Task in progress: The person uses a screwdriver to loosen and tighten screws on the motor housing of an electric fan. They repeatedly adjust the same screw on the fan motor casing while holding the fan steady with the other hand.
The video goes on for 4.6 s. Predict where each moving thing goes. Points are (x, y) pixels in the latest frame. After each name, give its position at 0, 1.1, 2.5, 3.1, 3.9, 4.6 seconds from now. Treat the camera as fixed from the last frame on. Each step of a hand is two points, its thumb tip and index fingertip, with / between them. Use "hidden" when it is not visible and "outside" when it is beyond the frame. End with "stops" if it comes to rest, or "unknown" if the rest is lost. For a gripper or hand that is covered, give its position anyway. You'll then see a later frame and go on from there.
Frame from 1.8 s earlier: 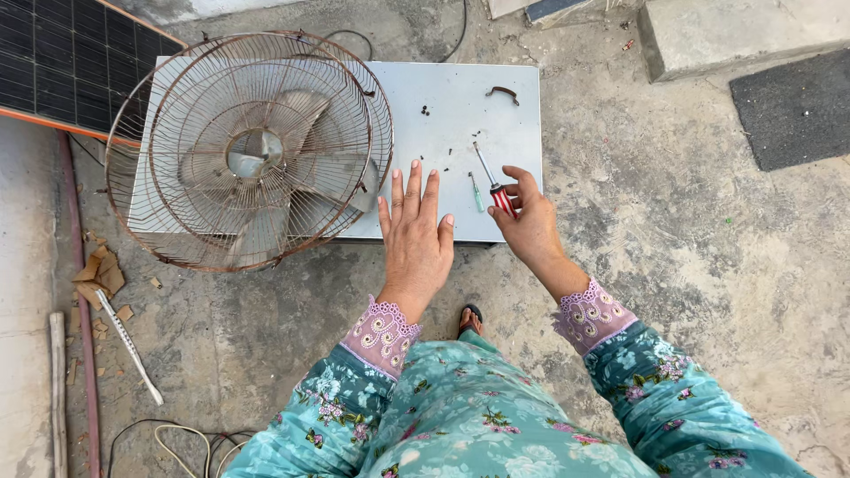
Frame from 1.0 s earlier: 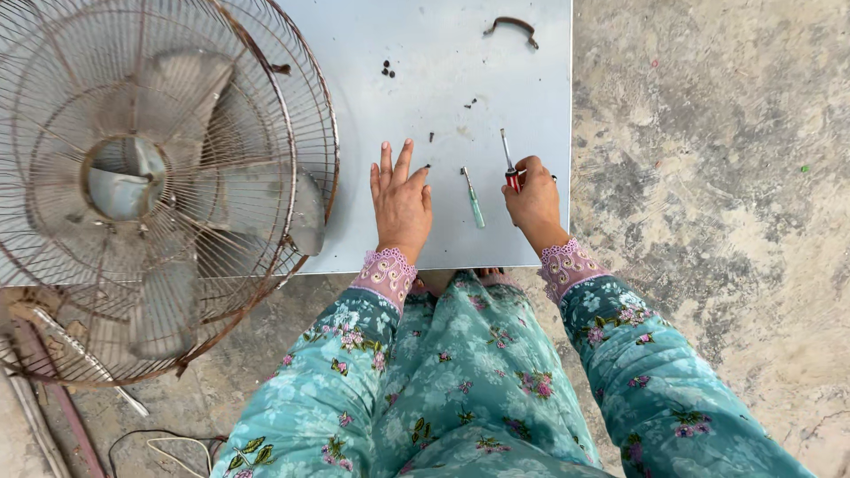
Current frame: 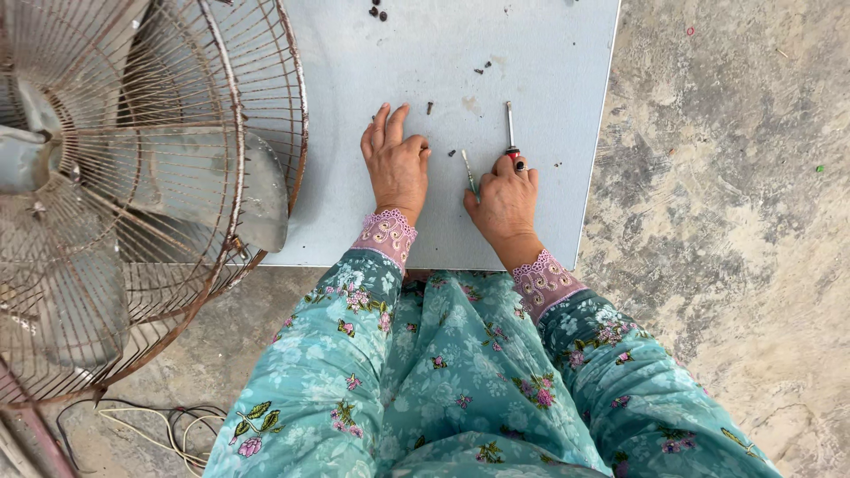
green tester screwdriver: (473, 181) (38, 432) outside outside outside outside
left hand: (428, 152)/(426, 153) outside outside outside outside outside
right hand: (470, 196)/(488, 192) (93, 384)/(86, 373) outside outside outside outside

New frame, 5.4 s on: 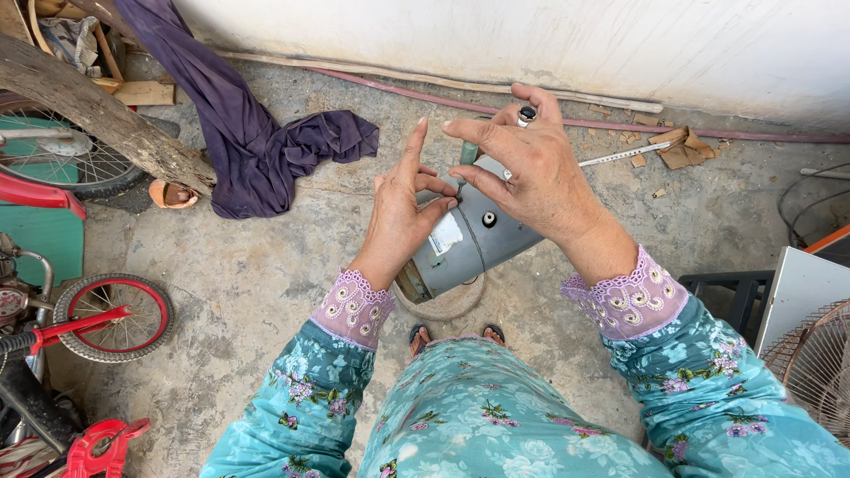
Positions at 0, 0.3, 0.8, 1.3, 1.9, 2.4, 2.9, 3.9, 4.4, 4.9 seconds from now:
right hand: (454, 179)/(446, 130) (453, 172)/(446, 122) (451, 174)/(446, 126) (461, 176)/(441, 123) (458, 178)/(426, 130) (452, 180)/(434, 128) (465, 179)/(436, 118) (463, 177)/(437, 122) stops

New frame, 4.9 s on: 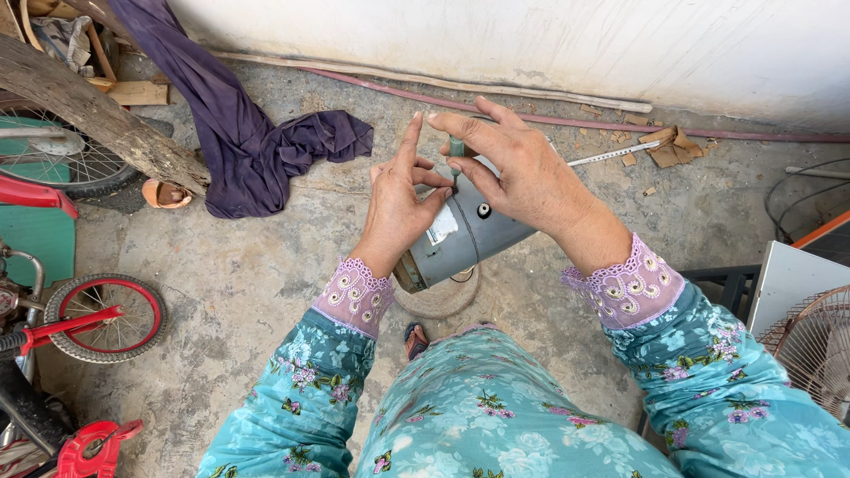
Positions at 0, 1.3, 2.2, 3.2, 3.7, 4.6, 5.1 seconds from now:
left hand: (449, 193)/(413, 114) (450, 192)/(407, 111) (449, 190)/(405, 108) (418, 184)/(377, 97) (455, 186)/(450, 166) (455, 178)/(452, 164) (455, 178)/(452, 165)
right hand: (452, 166)/(431, 118) (453, 167)/(431, 122) (451, 163)/(423, 117) (445, 157)/(431, 115) (439, 163)/(439, 121) (442, 162)/(447, 133) (443, 155)/(438, 129)

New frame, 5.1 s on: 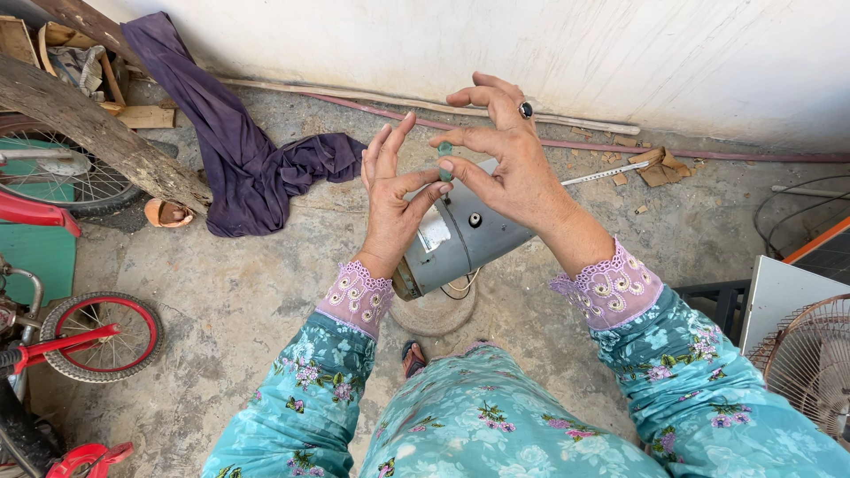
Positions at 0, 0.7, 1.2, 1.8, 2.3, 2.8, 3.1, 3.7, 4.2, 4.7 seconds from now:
right hand: (442, 171)/(437, 146) (434, 172)/(441, 150) (439, 165)/(435, 145) (437, 155)/(445, 136) (442, 161)/(442, 137) (437, 165)/(435, 146) (437, 169)/(441, 147) (431, 165)/(427, 145) (431, 159)/(429, 143) (431, 155)/(431, 138)

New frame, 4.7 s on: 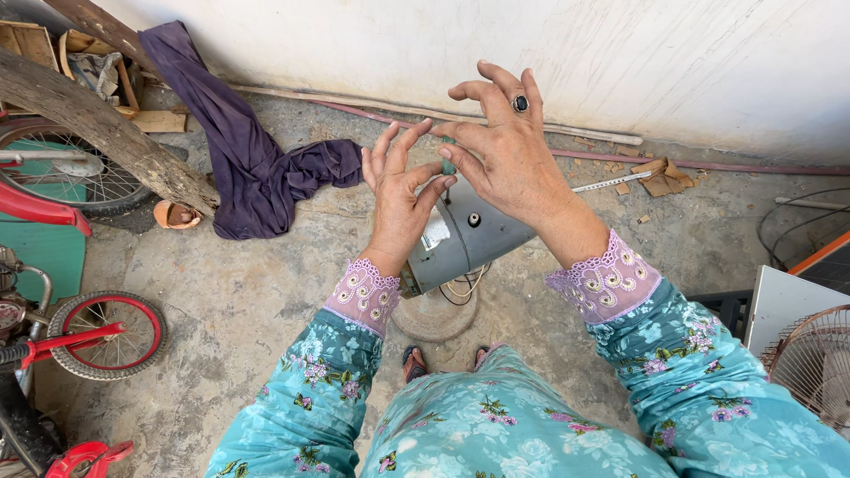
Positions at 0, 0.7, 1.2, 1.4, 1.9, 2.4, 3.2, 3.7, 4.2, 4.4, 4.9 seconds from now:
left hand: (455, 184)/(452, 179) (455, 186)/(448, 179) (456, 186)/(451, 175) (455, 182)/(452, 176) (455, 182)/(451, 161) (453, 178)/(450, 164) (454, 180)/(451, 167) stops

